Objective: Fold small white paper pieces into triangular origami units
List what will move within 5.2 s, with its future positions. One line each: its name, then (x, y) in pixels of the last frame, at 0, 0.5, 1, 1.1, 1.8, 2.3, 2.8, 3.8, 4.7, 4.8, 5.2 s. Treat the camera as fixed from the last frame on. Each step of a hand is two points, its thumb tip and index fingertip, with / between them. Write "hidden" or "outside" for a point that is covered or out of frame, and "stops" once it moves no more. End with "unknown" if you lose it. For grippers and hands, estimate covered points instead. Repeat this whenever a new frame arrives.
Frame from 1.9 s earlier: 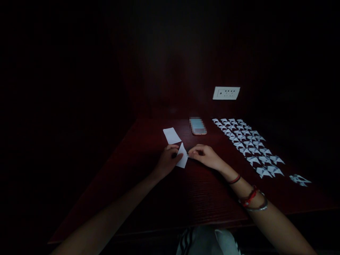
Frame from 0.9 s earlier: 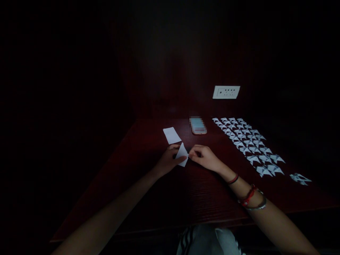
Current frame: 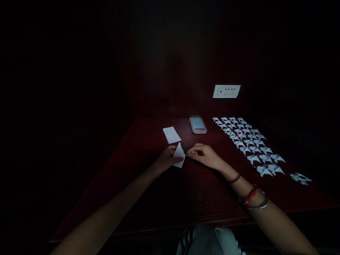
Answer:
white origami paper being folded: (179, 156) (186, 160) (188, 163) (188, 162) (189, 162) (188, 162) (185, 162) (184, 163) (184, 162) (185, 162) (188, 164)
left hand: (184, 158)/(185, 157) (182, 155)/(183, 145) (184, 164)/(187, 159) (184, 165)/(187, 159) (183, 163)/(189, 156) (184, 161)/(187, 157) (183, 165)/(188, 160) (178, 165)/(188, 163) (179, 165)/(188, 162) (180, 165)/(189, 162) (185, 165)/(194, 161)
right hand: (191, 155)/(188, 155) (193, 159)/(193, 160) (191, 159)/(189, 158) (190, 159)/(190, 158) (191, 156)/(189, 156) (192, 156)/(190, 156) (191, 160)/(189, 160) (191, 159)/(190, 160) (196, 157)/(195, 158) (197, 157)/(196, 159) (201, 159)/(199, 160)

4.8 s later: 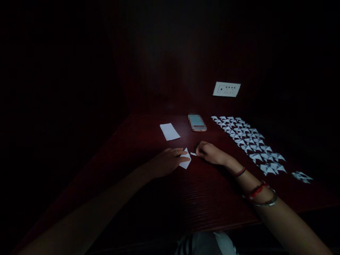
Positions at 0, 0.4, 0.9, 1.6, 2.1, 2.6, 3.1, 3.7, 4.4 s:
thin white paper strip: (193, 154) (195, 154) (200, 156) (199, 160) hidden hidden hidden hidden hidden
left hand: (180, 162)/(190, 159) (186, 161)/(196, 158) (188, 158)/(197, 156) (196, 156)/(197, 158) (263, 151)/(265, 155) (296, 160)/(298, 164) (301, 162)/(303, 165) (185, 149)/(184, 146) (183, 160)/(182, 155)
right hand: (198, 154)/(197, 156) (202, 156)/(200, 157) (211, 151)/(206, 151) (205, 159)/(203, 161) (302, 151)/(293, 152) (319, 166)/(313, 171) (322, 165)/(311, 166) (201, 154)/(196, 151) (194, 146)/(191, 141)

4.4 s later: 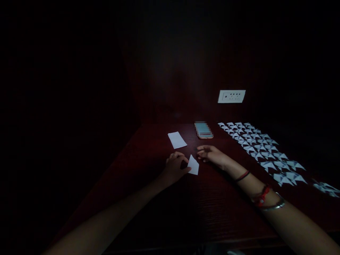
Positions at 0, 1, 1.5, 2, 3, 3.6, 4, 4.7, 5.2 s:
left hand: (190, 169)/(188, 164) (190, 168)/(189, 163) (193, 169)/(189, 162) (190, 168)/(188, 163) (188, 171)/(194, 168) (189, 173)/(195, 168) stops
right hand: (200, 155)/(197, 150) (196, 162)/(194, 153) (197, 163)/(190, 155) (198, 164)/(195, 158) (200, 160)/(198, 154) (197, 167)/(194, 167) (199, 169)/(194, 171) (201, 170)/(196, 172) (197, 165)/(193, 166)

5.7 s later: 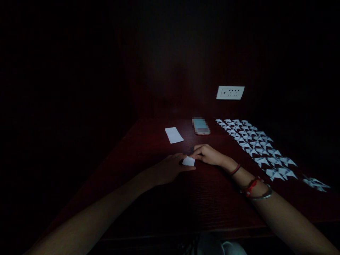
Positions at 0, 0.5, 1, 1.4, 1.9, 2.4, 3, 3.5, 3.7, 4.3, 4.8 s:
left hand: (181, 170)/(194, 168) (175, 168)/(191, 166) (175, 167)/(191, 167) (176, 167)/(190, 167) (178, 167)/(191, 166) (176, 168)/(191, 167) (178, 168)/(192, 167) (183, 168)/(192, 168) (187, 163)/(192, 161) (185, 157)/(186, 156) (185, 155)/(186, 157)
right hand: (194, 158)/(189, 160) (194, 158)/(191, 158) (196, 163)/(191, 164) (198, 165)/(193, 167) (201, 163)/(193, 166) (198, 161)/(193, 163) (202, 160)/(195, 162) (193, 158)/(192, 158) stops

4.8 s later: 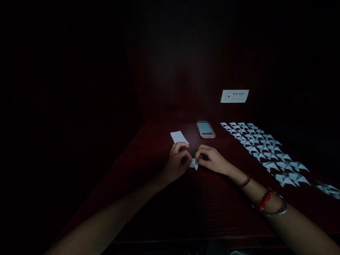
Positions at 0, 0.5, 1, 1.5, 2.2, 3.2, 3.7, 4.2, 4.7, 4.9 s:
left hand: (191, 159)/(192, 161) (190, 159)/(192, 161) (188, 161)/(189, 163) (188, 161)/(190, 156) (191, 167)/(190, 160) (192, 171)/(199, 169) stops
right hand: (199, 160)/(198, 162) (201, 159)/(199, 161) (201, 161)/(200, 163) (202, 158)/(201, 160) (197, 161)/(196, 163) (200, 156)/(200, 156) (198, 161)/(194, 157) (198, 160)/(194, 153) (202, 157)/(201, 158) (202, 156)/(200, 157)

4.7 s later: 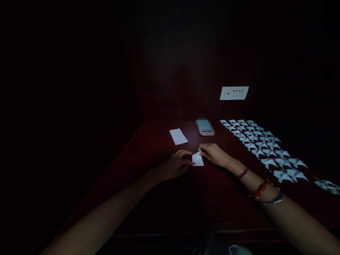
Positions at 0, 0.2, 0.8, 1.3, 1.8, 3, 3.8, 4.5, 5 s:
white origami paper being folded: (198, 159) (198, 159) (198, 160) (197, 160) (197, 161) (194, 158) (192, 159) (191, 159) (191, 162)
left hand: (188, 166)/(197, 166) (188, 166)/(197, 166) (188, 166)/(197, 165) (189, 166)/(197, 166) (188, 166)/(195, 166) (190, 163)/(190, 160) (190, 161)/(193, 147) (188, 161)/(194, 153) (187, 161)/(191, 157)
right hand: (201, 153)/(200, 154) (201, 153)/(199, 154) (201, 154)/(197, 152) (200, 156)/(195, 154) (201, 155)/(200, 156) (202, 155)/(197, 153) (197, 157)/(194, 149) (196, 159)/(191, 154) (195, 161)/(193, 157)

